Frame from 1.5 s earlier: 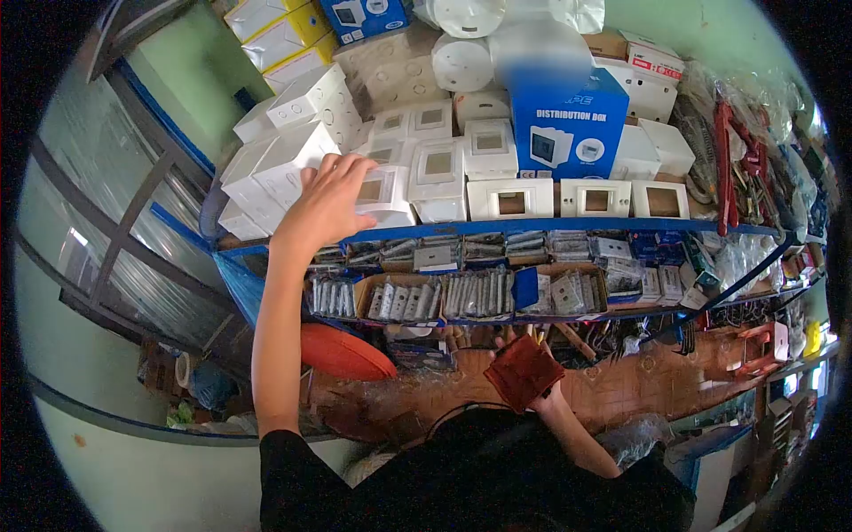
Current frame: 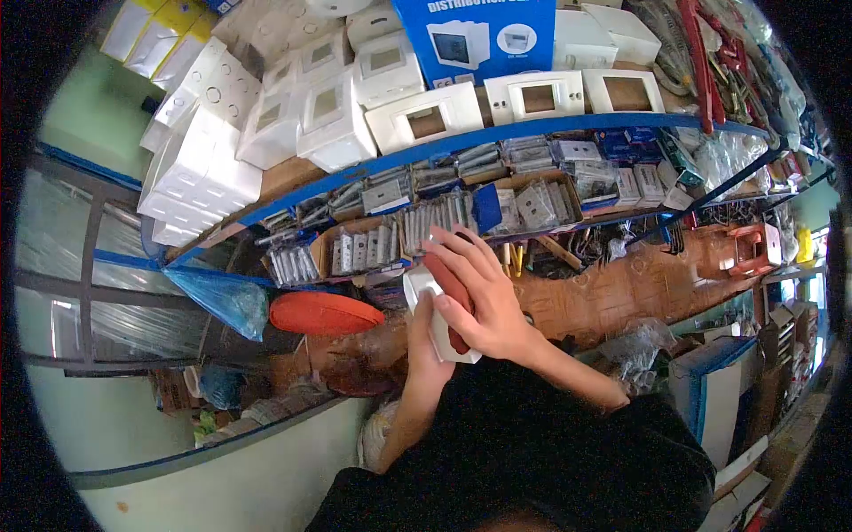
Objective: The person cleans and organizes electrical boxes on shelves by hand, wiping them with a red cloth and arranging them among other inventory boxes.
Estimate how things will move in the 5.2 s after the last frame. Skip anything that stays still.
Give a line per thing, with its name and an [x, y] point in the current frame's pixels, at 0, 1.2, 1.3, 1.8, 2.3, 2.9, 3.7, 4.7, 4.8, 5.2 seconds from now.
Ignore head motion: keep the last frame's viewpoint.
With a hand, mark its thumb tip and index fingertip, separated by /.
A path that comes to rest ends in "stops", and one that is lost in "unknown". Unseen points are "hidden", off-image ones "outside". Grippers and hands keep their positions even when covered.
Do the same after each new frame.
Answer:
red cloth: [450, 286] [525, 306] [535, 297] [555, 311] [562, 308] [528, 290] [512, 252] [528, 311] [528, 308] [530, 317]
white windowed electrical box: [437, 313] [446, 275] [456, 283] [492, 293] [522, 316] [481, 290] [489, 317] [496, 345] [493, 345] [467, 325]
left hand: [417, 294]/[436, 271] [442, 277]/[462, 253] [463, 282]/[475, 262] [537, 304]/[510, 261] [548, 337]/[548, 282] [472, 303]/[482, 271] [486, 315]/[484, 292] [520, 351]/[479, 279] [518, 346]/[484, 275] [451, 304]/[454, 284]
right hand: [441, 301]/[434, 245] [528, 328]/[514, 280] [536, 314]/[519, 266] [551, 270]/[533, 247] [546, 261]/[521, 270] [542, 300]/[523, 268] [532, 249]/[507, 227] [518, 285]/[487, 280] [519, 290]/[494, 290] [515, 321]/[513, 296]

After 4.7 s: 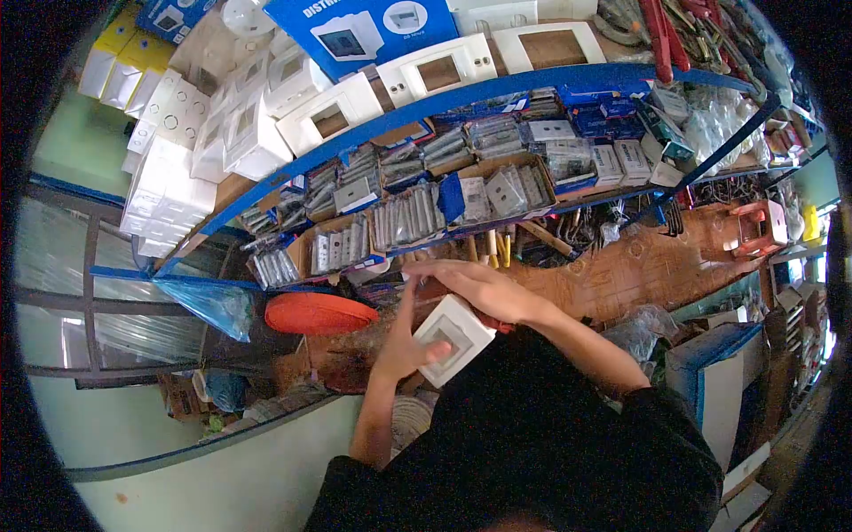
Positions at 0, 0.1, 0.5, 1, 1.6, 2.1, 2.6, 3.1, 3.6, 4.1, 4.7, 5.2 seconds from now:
red cloth: [459, 303] [457, 301] [453, 311] [460, 346] [471, 304] [470, 318] [437, 279] [466, 302] [454, 338] [470, 276] [361, 254] [336, 308]
white windowed electrical box: [451, 339] [447, 339] [423, 318] [405, 314] [403, 311] [458, 336] [421, 301] [436, 316] [391, 289] [408, 288] [368, 300] [325, 299]
left hand: [451, 348]/[416, 271] [444, 342]/[420, 267] [383, 298]/[397, 278] [353, 323]/[378, 293] [359, 317]/[391, 283] [432, 306]/[423, 288] [395, 287]/[423, 264] [435, 305]/[406, 279] [344, 290]/[374, 258] [359, 287]/[371, 270] [322, 286]/[364, 262] [284, 297]/[322, 268]
right hand: [441, 276]/[416, 272] [441, 282]/[422, 283] [435, 315]/[433, 288] [438, 295]/[424, 290] [470, 283]/[453, 257] [417, 279]/[407, 259] [437, 337]/[403, 301] [442, 252]/[416, 242] [443, 301]/[433, 263] [439, 291]/[453, 252] [334, 280]/[352, 239] [319, 318]/[324, 287]

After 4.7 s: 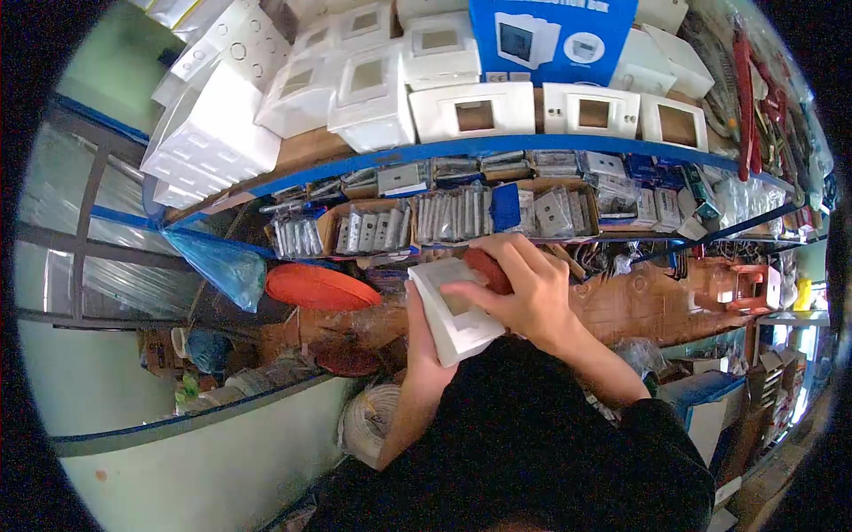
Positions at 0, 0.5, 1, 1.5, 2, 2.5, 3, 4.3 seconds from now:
red cloth: [489, 270] [440, 318] [445, 340] [411, 330] [424, 327] [538, 334] [609, 309] [568, 305]
white windowed electrical box: [454, 309] [402, 299] [405, 304] [406, 339] [385, 292] [493, 291] [601, 273] [577, 204]
left hand: [406, 285]/[451, 267] [354, 289]/[400, 263] [348, 301]/[386, 271] [372, 306]/[406, 282] [347, 283]/[376, 261] [442, 294]/[454, 252] [489, 299]/[478, 277] [382, 116]/[309, 68]
right hand: [450, 290]/[480, 251] [416, 325]/[427, 293] [418, 346]/[429, 313] [398, 345]/[385, 292] [421, 344]/[408, 311] [506, 346]/[532, 294] [598, 298]/[613, 289] [591, 281]/[575, 283]

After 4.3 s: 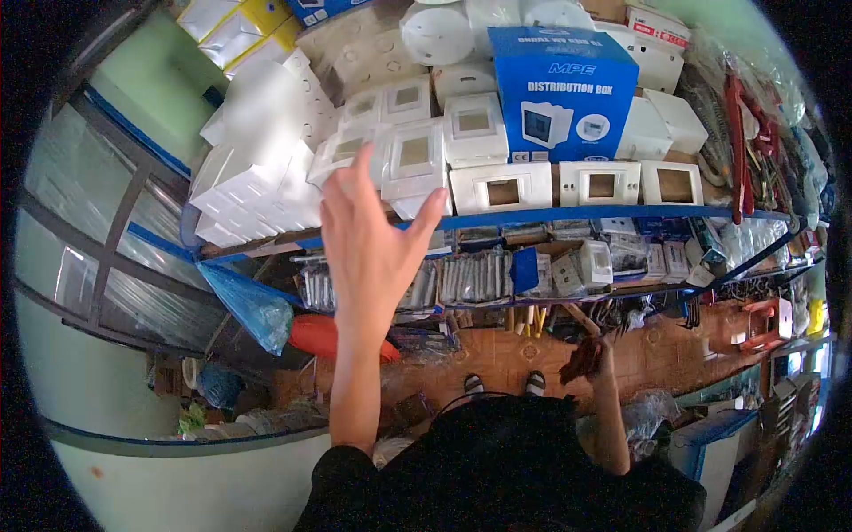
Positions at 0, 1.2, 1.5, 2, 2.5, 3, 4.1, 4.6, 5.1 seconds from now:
red cloth: [582, 359] [552, 364] [500, 374] [484, 359] [469, 356] [439, 361] [473, 388] [473, 373] [475, 391]
plastic-wrapped white electrical box: [415, 165] [401, 303] [421, 332] [409, 338] [438, 368] [427, 376] [435, 350] [436, 347] [427, 340]
left hand: [433, 193]/[375, 146] [425, 322]/[352, 298] [446, 347]/[381, 328] [450, 346]/[394, 356] [408, 379]/[399, 309] [382, 336]/[410, 308] [436, 337]/[413, 301] [433, 329]/[418, 293] [385, 325]/[401, 300]
right hand: [603, 335]/[589, 338] [550, 334]/[547, 333] [471, 367]/[477, 346] [454, 351]/[465, 338] [454, 364]/[437, 323] [431, 377]/[416, 329] [465, 361]/[465, 319] [465, 351]/[467, 302] [473, 343]/[458, 335]

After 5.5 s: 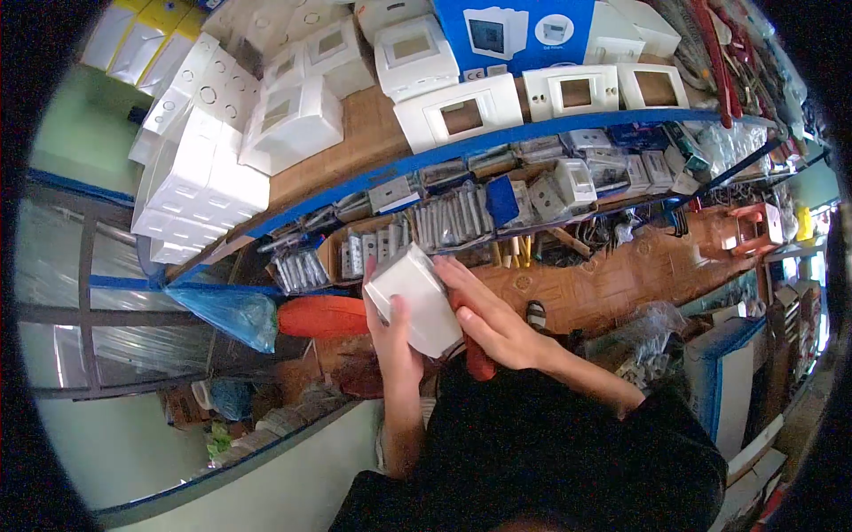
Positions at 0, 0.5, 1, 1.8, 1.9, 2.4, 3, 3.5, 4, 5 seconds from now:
red cloth: [474, 346] [458, 347] [438, 298] [448, 304] [463, 265] [483, 328] [489, 294] [457, 334] [480, 307] [462, 326]
plastic-wrapped white electrical box: [415, 301] [412, 317] [403, 278] [419, 312] [460, 328] [466, 345] [448, 337] [420, 325] [451, 316] [407, 305]
left hand: [393, 295]/[376, 264] [390, 299]/[388, 269] [397, 290]/[425, 261] [422, 299]/[417, 274] [465, 324]/[432, 289] [489, 351]/[410, 267] [436, 348]/[421, 292] [399, 312]/[390, 278] [417, 303]/[414, 276] [368, 308]/[389, 277]
right hand: [460, 315]/[442, 268] [439, 310]/[428, 262] [430, 316]/[412, 265] [451, 309]/[432, 258] [465, 258]/[453, 212] [466, 305]/[429, 300] [480, 239]/[435, 261] [445, 317]/[423, 277] [459, 264]/[444, 233] [458, 304]/[449, 278]

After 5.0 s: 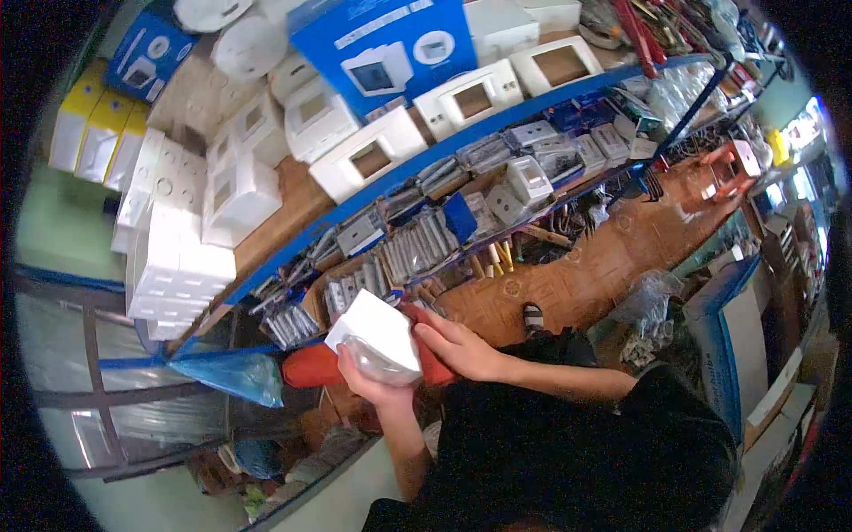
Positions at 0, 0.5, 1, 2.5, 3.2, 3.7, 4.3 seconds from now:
red cloth: [429, 348] [496, 324] [562, 236] [594, 262] [539, 313] [528, 306] [352, 319]
plastic-wrapped white electrical box: [375, 339] [460, 303] [549, 248] [481, 204] stops
plastic-wrapped white electrical box: [240, 199] [240, 199] [240, 199] [240, 199] [237, 202] [205, 194] [386, 343]
left hand: [336, 349]/[353, 317] [473, 306]/[439, 268] [550, 232]/[525, 208] [461, 261]/[456, 234] [219, 238]/[204, 185] [207, 244]/[150, 181] [335, 349]/[354, 311]
right hand: [418, 329]/[408, 306] [497, 286]/[488, 258] [568, 217]/[553, 205] [602, 232]/[586, 239] [536, 286]/[526, 288] [527, 281]/[518, 280] [370, 345]/[335, 302]

